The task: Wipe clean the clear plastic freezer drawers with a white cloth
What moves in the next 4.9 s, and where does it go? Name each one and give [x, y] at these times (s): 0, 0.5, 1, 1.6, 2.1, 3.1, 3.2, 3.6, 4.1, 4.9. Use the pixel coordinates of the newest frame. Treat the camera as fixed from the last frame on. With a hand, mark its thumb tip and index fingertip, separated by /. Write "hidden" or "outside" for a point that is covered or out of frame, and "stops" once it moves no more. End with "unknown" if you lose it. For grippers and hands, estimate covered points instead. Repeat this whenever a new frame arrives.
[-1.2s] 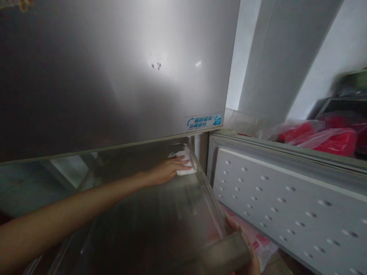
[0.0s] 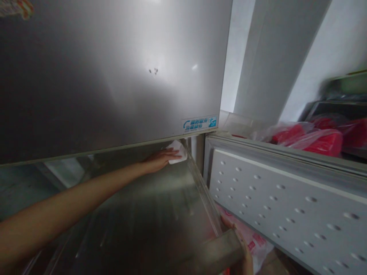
white cloth: [177, 152] [189, 192] [195, 212] [178, 151] [196, 219] [179, 157] [183, 167] [198, 220] [180, 160] [196, 219]
left hand: [168, 160]/[182, 158] [181, 203]/[197, 202] [184, 222]/[197, 228] [172, 159]/[185, 158] [196, 236]/[206, 231] [174, 165]/[188, 163] [176, 176]/[192, 174] [193, 248]/[204, 245] [168, 167]/[185, 169] [192, 247]/[204, 244]
right hand: [201, 253]/[220, 214] [212, 244]/[226, 213] [218, 241]/[228, 213] [212, 243]/[222, 214] [225, 239]/[230, 216] [214, 245]/[227, 211] [219, 241]/[229, 210] [218, 242]/[224, 217] [215, 244]/[227, 212] [222, 236]/[225, 214]

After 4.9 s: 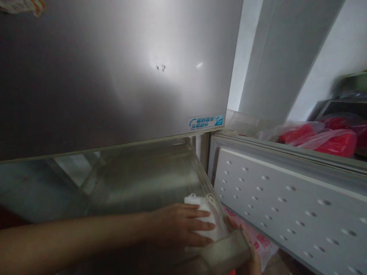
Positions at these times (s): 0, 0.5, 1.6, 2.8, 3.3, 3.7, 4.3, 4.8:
white cloth: [201, 218] [182, 155] [198, 206] [198, 219] [181, 151] [184, 163] [197, 213] [181, 155]
left hand: [196, 245]/[208, 243] [171, 160]/[187, 163] [189, 214]/[202, 220] [191, 238]/[206, 240] [170, 159]/[185, 158] [175, 170]/[190, 168] [190, 225]/[205, 228] [174, 160]/[185, 159]
right hand: [226, 236]/[230, 214] [220, 244]/[227, 219] [226, 249]/[230, 225] [225, 235]/[231, 212] [206, 257]/[228, 218] [206, 269]/[233, 223] [212, 269]/[237, 233] [208, 271]/[237, 230]

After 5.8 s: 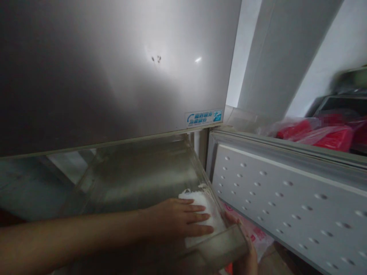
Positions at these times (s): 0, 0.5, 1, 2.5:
white cloth: [198, 216] [180, 153] [182, 157] [213, 237]
left hand: [194, 235]/[209, 232] [173, 156]/[183, 157] [173, 163]/[186, 162] [216, 241]/[209, 255]
right hand: [211, 253]/[229, 216] [206, 263]/[232, 219] [206, 264]/[231, 222] [209, 259]/[234, 223]

